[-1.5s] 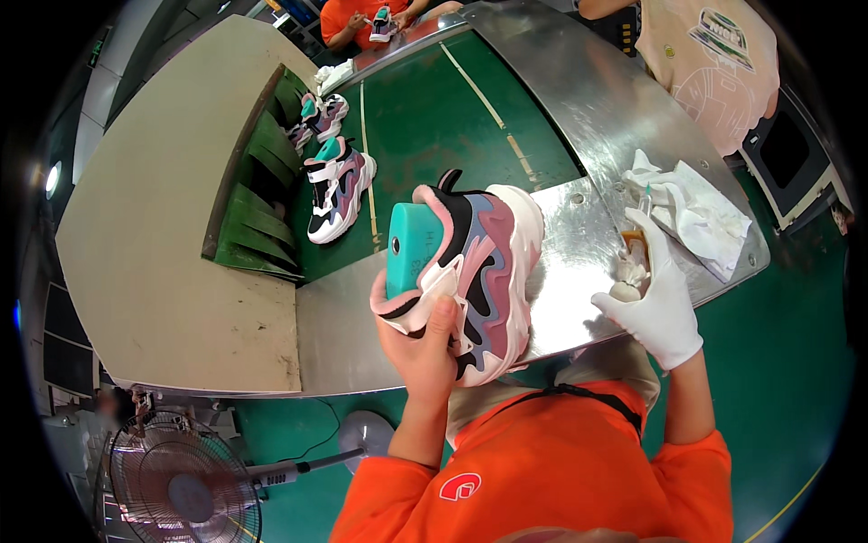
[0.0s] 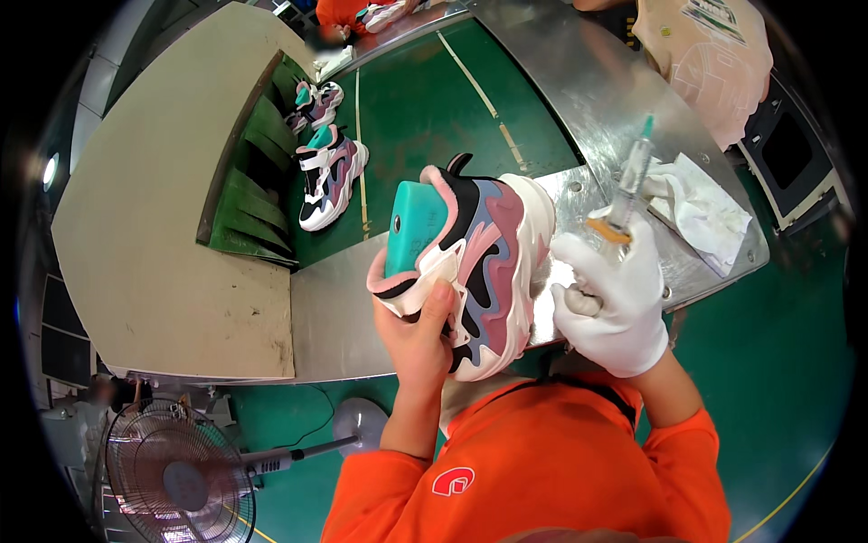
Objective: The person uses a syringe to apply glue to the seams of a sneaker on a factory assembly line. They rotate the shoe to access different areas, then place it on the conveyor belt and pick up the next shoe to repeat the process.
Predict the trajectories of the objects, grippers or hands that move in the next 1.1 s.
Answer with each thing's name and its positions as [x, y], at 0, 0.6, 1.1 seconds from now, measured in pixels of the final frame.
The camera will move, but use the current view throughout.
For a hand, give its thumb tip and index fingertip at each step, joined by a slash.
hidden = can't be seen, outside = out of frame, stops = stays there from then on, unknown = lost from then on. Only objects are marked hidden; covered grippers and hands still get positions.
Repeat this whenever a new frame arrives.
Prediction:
glue syringe with orange plunger and teal tip: [628, 187] [685, 162] [670, 168]
left hand: [442, 278]/[394, 245] [453, 313]/[391, 264] [475, 308]/[407, 268]
right hand: [579, 289]/[564, 243] [591, 232]/[629, 166] [568, 230]/[609, 165]

